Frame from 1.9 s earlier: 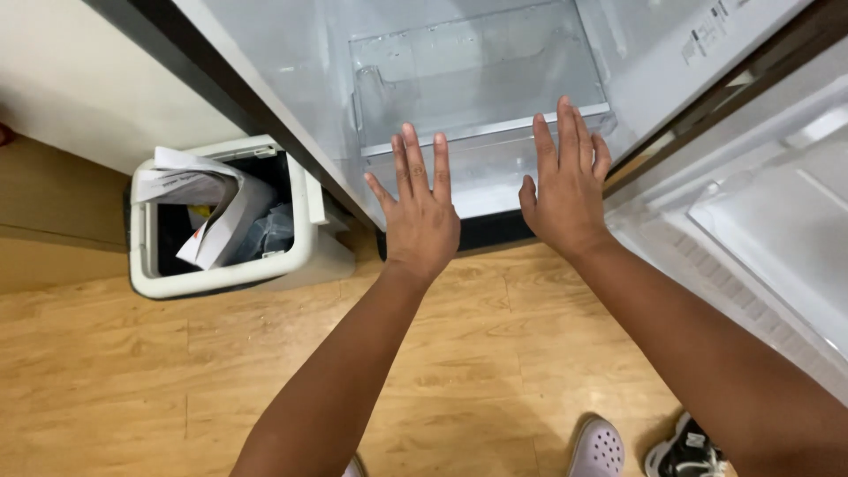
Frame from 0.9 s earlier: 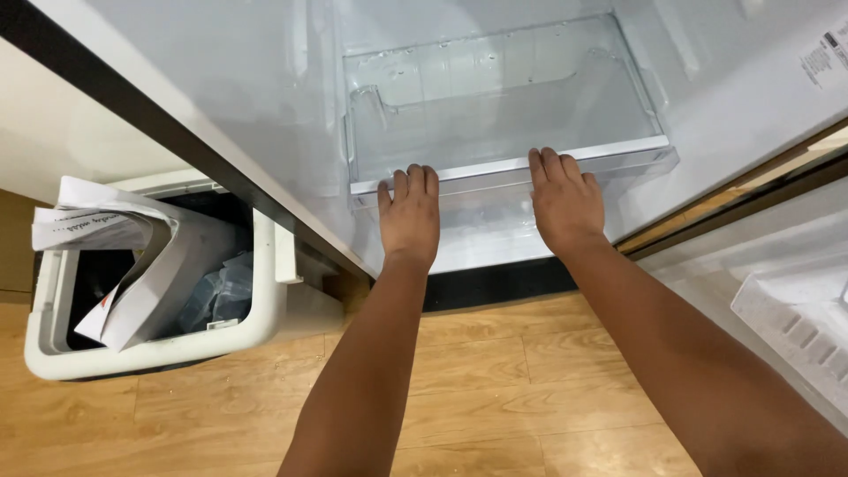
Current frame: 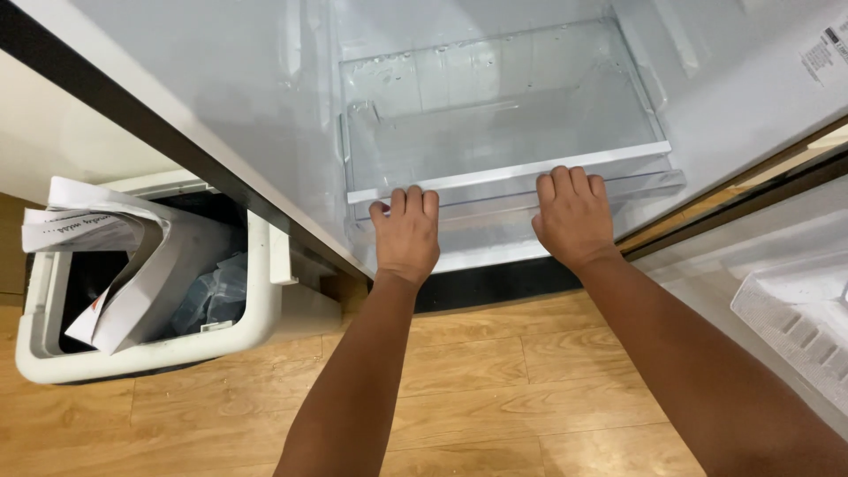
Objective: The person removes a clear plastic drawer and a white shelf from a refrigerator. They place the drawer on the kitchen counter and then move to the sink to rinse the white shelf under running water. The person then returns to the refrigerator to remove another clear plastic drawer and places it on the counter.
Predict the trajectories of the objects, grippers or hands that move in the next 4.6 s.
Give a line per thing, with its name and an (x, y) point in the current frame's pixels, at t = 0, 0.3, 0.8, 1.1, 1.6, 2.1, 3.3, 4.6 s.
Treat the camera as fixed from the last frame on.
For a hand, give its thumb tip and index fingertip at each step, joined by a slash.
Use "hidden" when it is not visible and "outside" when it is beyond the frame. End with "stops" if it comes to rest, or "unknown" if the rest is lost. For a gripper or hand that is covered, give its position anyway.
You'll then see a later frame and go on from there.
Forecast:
clear plastic fridge drawer: (504, 162) (495, 172) (498, 194) (512, 234) (521, 344) outside hidden hidden
left hand: (416, 224)/(427, 206) (417, 241)/(425, 225) (424, 253)/(433, 244) (428, 286)/(436, 271) (432, 353)/(439, 331) (394, 424)/(414, 391) unknown
right hand: (544, 213)/(546, 184) (538, 226)/(534, 200) (537, 237)/(533, 224) (551, 261)/(545, 251) (563, 318)/(547, 292) (539, 400)/(538, 387) unknown

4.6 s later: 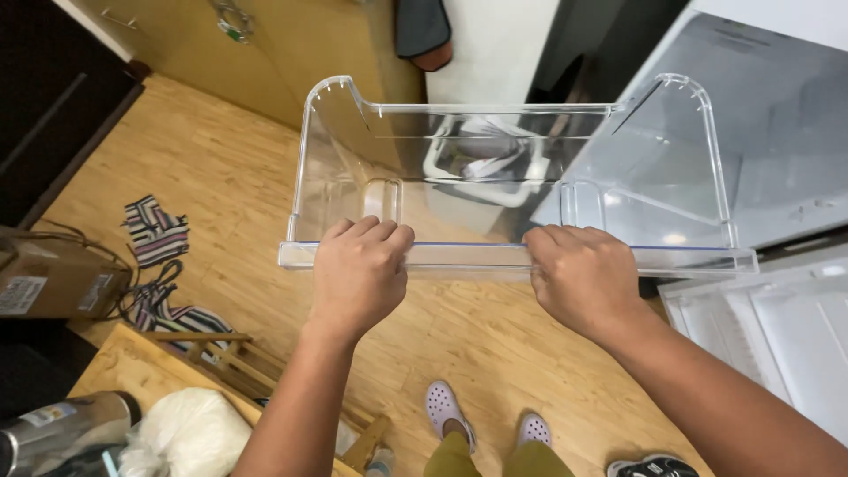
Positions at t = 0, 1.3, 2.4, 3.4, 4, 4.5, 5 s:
clear plastic fridge drawer: (506, 188) (239, 85) outside outside outside outside outside
left hand: (396, 256)/(399, 249) (170, 189)/(162, 185) outside outside outside outside outside
right hand: (539, 263)/(536, 252) (338, 160)/(329, 152) (151, 11)/(142, 2) outside outside outside outside

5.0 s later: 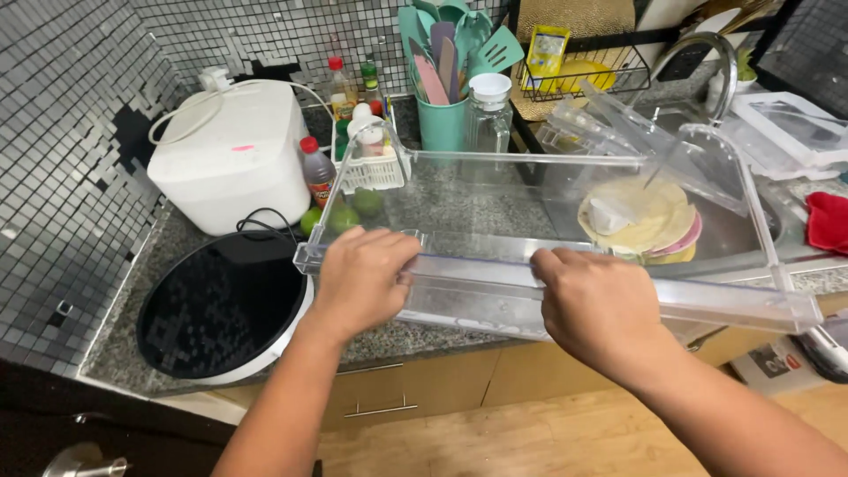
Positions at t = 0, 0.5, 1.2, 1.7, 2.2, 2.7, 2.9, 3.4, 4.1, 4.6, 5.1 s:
clear plastic fridge drawer: (530, 236) (494, 229) (479, 224) (470, 213) stops
left hand: (406, 272)/(406, 264) (384, 252)/(382, 245) (384, 230)/(394, 207) (452, 252)/(443, 185) (450, 237)/(432, 173) (466, 267)/(443, 199) (478, 285)/(468, 215) (541, 373)/(557, 305) (666, 471)/(704, 411) outside/(803, 466) outside
right hand: (557, 283)/(549, 276) (523, 264)/(512, 257) (508, 238)/(495, 221) (481, 237)/(478, 184) (464, 238)/(475, 180) (469, 268)/(488, 202) (482, 284)/(503, 217) (549, 374)/(589, 314) outside/(718, 433) outside outside

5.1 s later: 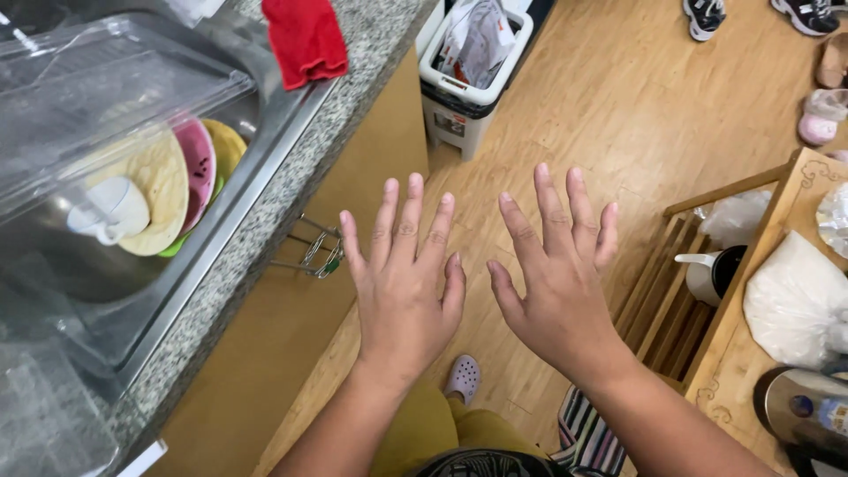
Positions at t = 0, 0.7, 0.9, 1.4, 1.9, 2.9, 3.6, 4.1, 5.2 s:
left hand: (454, 263)/(449, 199) (462, 125)/(468, 58) (503, 76)/(505, 11) outside outside outside outside outside outside
right hand: (492, 267)/(502, 199) (487, 147)/(504, 78) (519, 100)/(540, 31) outside outside outside outside outside outside

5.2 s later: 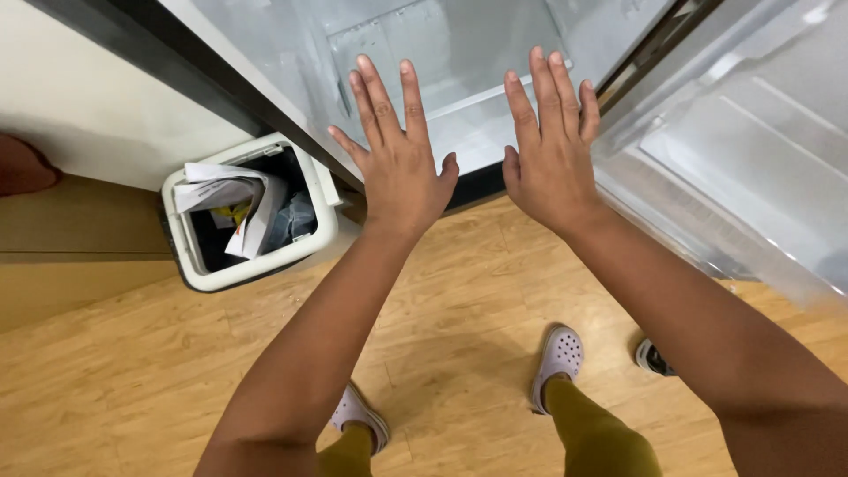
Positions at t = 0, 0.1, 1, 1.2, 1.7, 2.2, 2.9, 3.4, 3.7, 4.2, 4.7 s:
glass shelf with white trim: (448, 56) (448, 56) (448, 56) (448, 56) (446, 69) (453, 83) (456, 118) (435, 139) (437, 166) (315, 321) outside
left hand: (451, 155)/(403, 64) (446, 150)/(406, 70) (410, 142)/(409, 90) (399, 141)/(404, 93) (390, 135)/(395, 95) (398, 140)/(401, 108) (409, 169)/(412, 144) (402, 194)/(401, 171) (391, 218)/(392, 190) (307, 329)/(310, 297) outside/(71, 476)
right hand: (514, 148)/(510, 77) (504, 139)/(498, 76) (487, 124)/(485, 70) (488, 112)/(490, 67) (489, 102)/(488, 62) (508, 103)/(494, 77) (522, 134)/(501, 115) (521, 144)/(498, 130) (520, 160)/(499, 146) (470, 254)/(440, 230) (317, 388)/(273, 357)

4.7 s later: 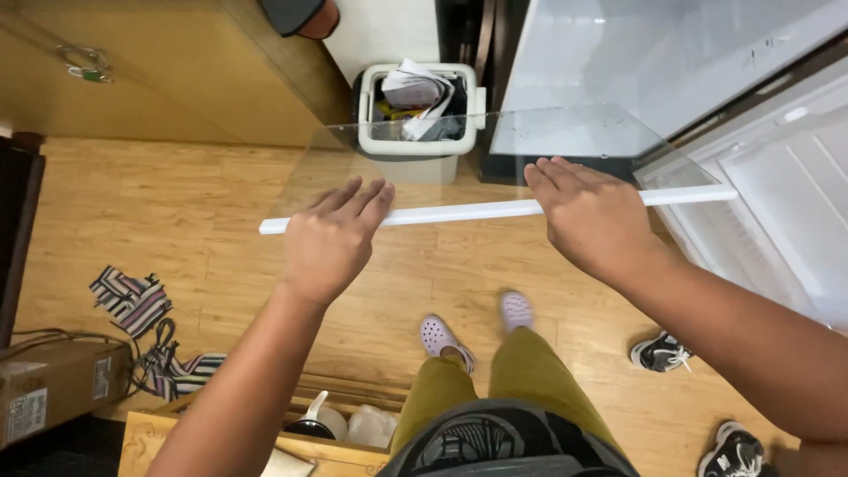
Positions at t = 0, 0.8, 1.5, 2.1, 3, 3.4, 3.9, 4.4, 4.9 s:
glass shelf with white trim: (488, 162) (252, 136) outside outside outside outside outside outside outside
left hand: (367, 214)/(385, 187) (157, 250)/(170, 206) outside outside outside outside outside outside outside
right hand: (562, 199)/(537, 169) (421, 162)/(372, 133) (176, 29)/outside outside outside outside outside outside outside

